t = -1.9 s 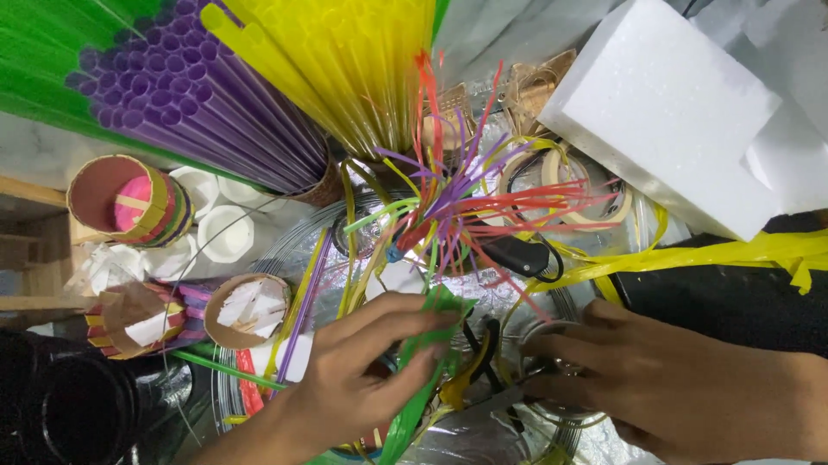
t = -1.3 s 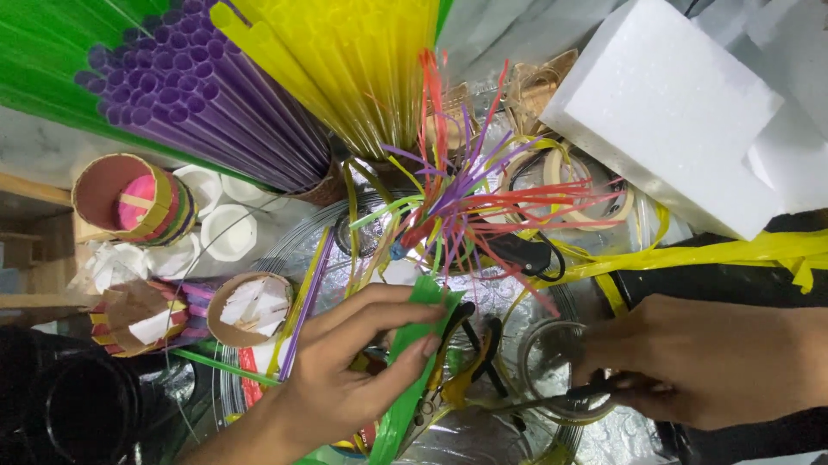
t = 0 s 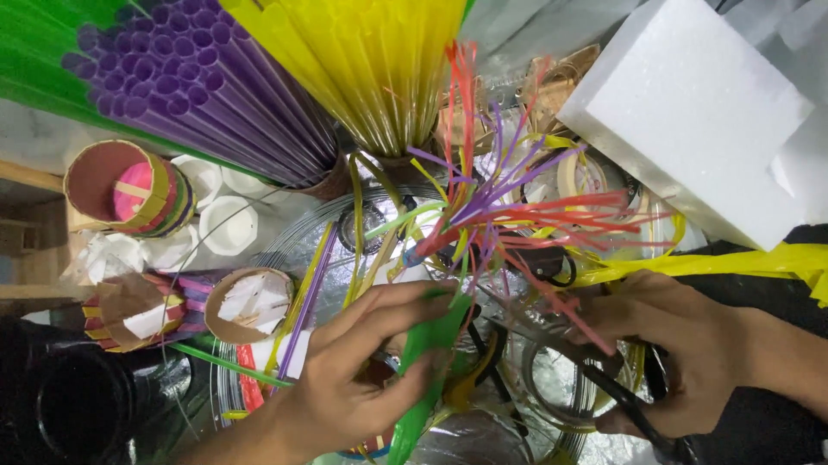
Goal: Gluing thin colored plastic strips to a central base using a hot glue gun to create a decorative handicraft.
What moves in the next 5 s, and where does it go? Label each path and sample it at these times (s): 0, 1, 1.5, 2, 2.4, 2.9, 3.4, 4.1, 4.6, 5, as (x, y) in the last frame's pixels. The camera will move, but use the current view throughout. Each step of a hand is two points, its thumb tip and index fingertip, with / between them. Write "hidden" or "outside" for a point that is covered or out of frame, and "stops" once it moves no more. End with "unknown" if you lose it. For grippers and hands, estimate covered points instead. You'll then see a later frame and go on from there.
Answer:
wide green plastic strip: (424, 377) (438, 383) (432, 381) (434, 372) (436, 379) (434, 387) (435, 386) (437, 387) stops
black-handled scissors: (569, 354) (548, 371) (521, 380) (510, 390) (508, 390) stops
left hand: (436, 348)/(440, 304) (451, 361)/(446, 308) (443, 362)/(413, 302) (441, 366)/(393, 313) (456, 370)/(442, 320) (451, 350)/(439, 351) (455, 347)/(423, 365) stops
right hand: (608, 420)/(577, 337) (581, 420)/(572, 366) (538, 450)/(522, 360) (516, 447)/(510, 362) (520, 451)/(514, 370) (512, 446)/(503, 360) (510, 452)/(500, 357) (506, 448)/(488, 359) (517, 461)/(491, 363) (521, 464)/(496, 363)

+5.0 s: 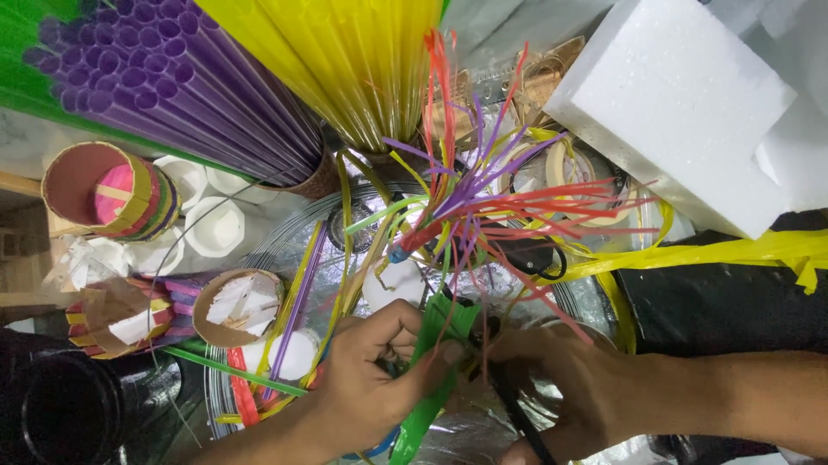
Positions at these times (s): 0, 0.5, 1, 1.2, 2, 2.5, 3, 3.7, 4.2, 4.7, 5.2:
wide green plastic strip: (433, 381) (431, 382) (433, 388) (434, 389) (436, 392) (436, 394) (438, 396) (437, 393) (437, 394) (436, 398) (434, 401)
left hand: (452, 346)/(419, 365) (449, 345)/(420, 364) (456, 350)/(414, 369) (456, 351)/(419, 368) (457, 352)/(419, 370) (460, 355)/(416, 371) (462, 359)/(425, 371) (458, 353)/(416, 370) (458, 355)/(412, 371) (462, 358)/(416, 371) (462, 361)/(414, 373)
right hand: (514, 460)/(488, 358) (520, 464)/(487, 354) outside/(475, 376) (513, 462)/(474, 376) (515, 464)/(468, 371) (515, 462)/(464, 373) (517, 464)/(467, 376) (524, 461)/(481, 378) (523, 461)/(480, 375) (524, 463)/(474, 375) (519, 464)/(482, 384)

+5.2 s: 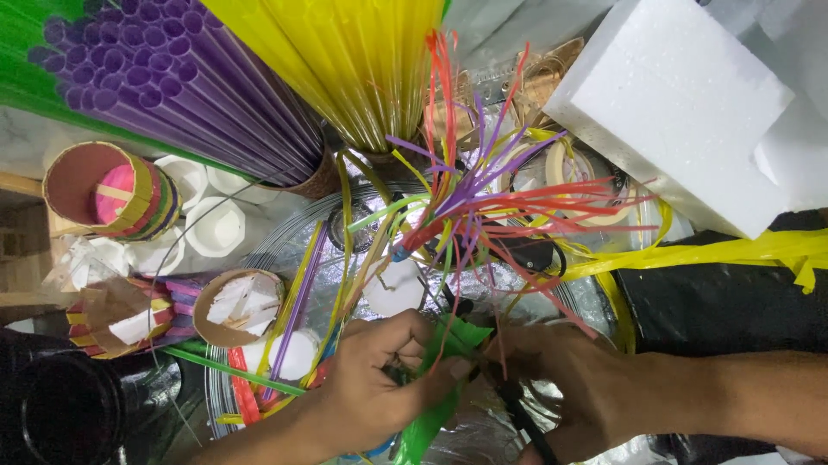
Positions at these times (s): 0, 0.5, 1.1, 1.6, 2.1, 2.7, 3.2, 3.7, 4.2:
wide green plastic strip: (435, 400) (432, 405) (432, 405) (430, 405) (430, 407) (428, 409) (419, 411) stops
left hand: (462, 360)/(415, 372) (458, 370)/(414, 374) (463, 370)/(423, 375) (463, 366)/(414, 370) (463, 369)/(411, 374) (463, 371)/(413, 378) (456, 376)/(410, 381) (451, 376)/(405, 382) (450, 379)/(408, 387)
right hand: (519, 462)/(482, 384) (520, 463)/(491, 380) (528, 464)/(490, 356) (528, 461)/(488, 364) (521, 463)/(486, 370) (527, 461)/(488, 357) outside/(489, 361) (527, 462)/(486, 366) (534, 460)/(491, 359)

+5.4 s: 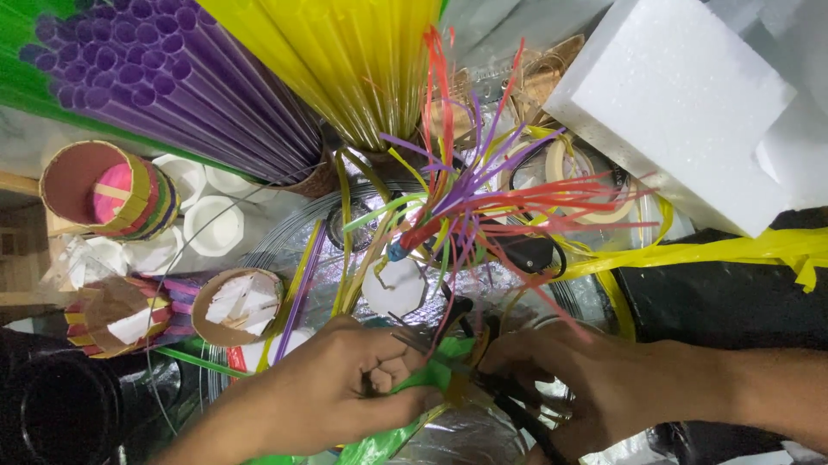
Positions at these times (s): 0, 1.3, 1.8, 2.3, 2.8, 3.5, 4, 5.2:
wide green plastic strip: (402, 421) (394, 422) (392, 425) (413, 399) (403, 396) (400, 394) (389, 394) (384, 397)
black-handled scissors: (498, 394) (493, 399) (505, 395) (513, 367) (501, 385) (505, 379) stops
left hand: (433, 397)/(379, 394) (422, 406)/(358, 398) (427, 408)/(387, 409) (432, 357)/(405, 362) (433, 358)/(419, 363) (438, 359)/(406, 375) (435, 342)/(423, 361) (438, 341)/(421, 367)
right hand: (534, 462)/(489, 368) (534, 450)/(484, 383) (538, 462)/(495, 370) (535, 457)/(513, 324) (529, 463)/(494, 359) (535, 459)/(493, 366) (531, 456)/(494, 356) (527, 463)/(486, 353)

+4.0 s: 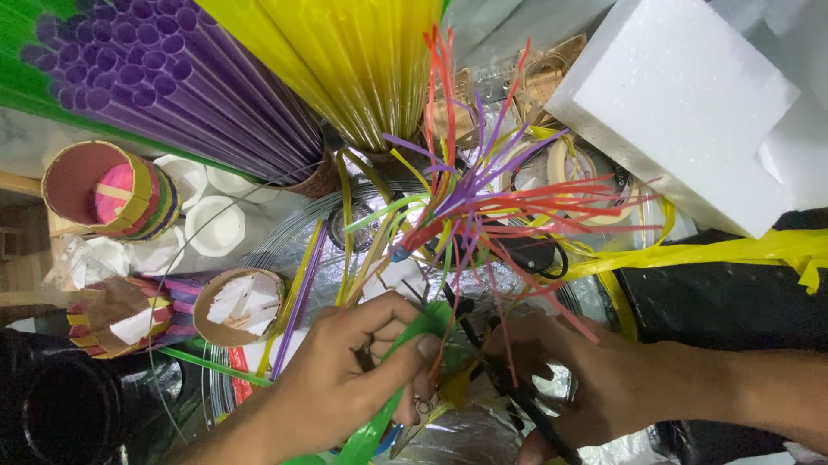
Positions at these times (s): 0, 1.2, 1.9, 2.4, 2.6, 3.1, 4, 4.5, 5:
left hand: (436, 343)/(424, 363) (439, 342)/(422, 368) (438, 346)/(419, 377) (441, 347)/(418, 376) (442, 347)/(419, 375) (447, 356)/(419, 380) (431, 343)/(421, 362) (437, 359)/(380, 380) (428, 351)/(414, 354)

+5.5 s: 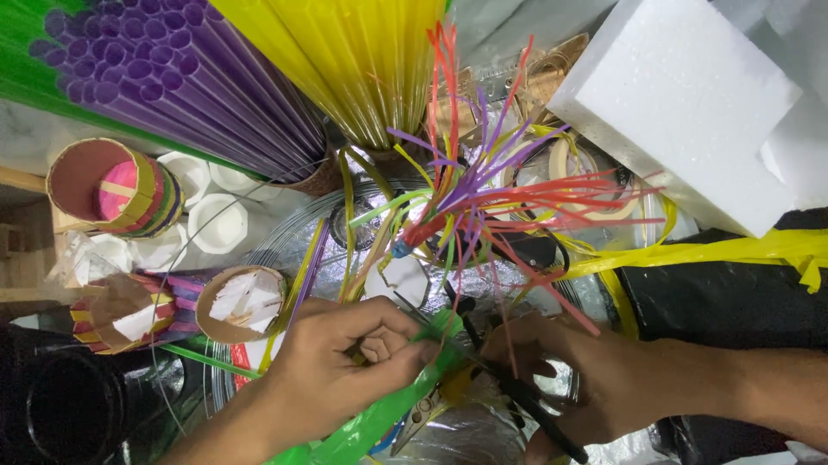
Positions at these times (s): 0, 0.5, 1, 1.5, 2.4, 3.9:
wide green plastic strip: (401, 398) (401, 397) (405, 399) (407, 399) (413, 405) (422, 413)
left hand: (431, 349)/(413, 358) (433, 347)/(416, 358) (438, 350)/(414, 366) (440, 348)/(416, 362) (449, 350)/(422, 365) (458, 359)/(425, 371)

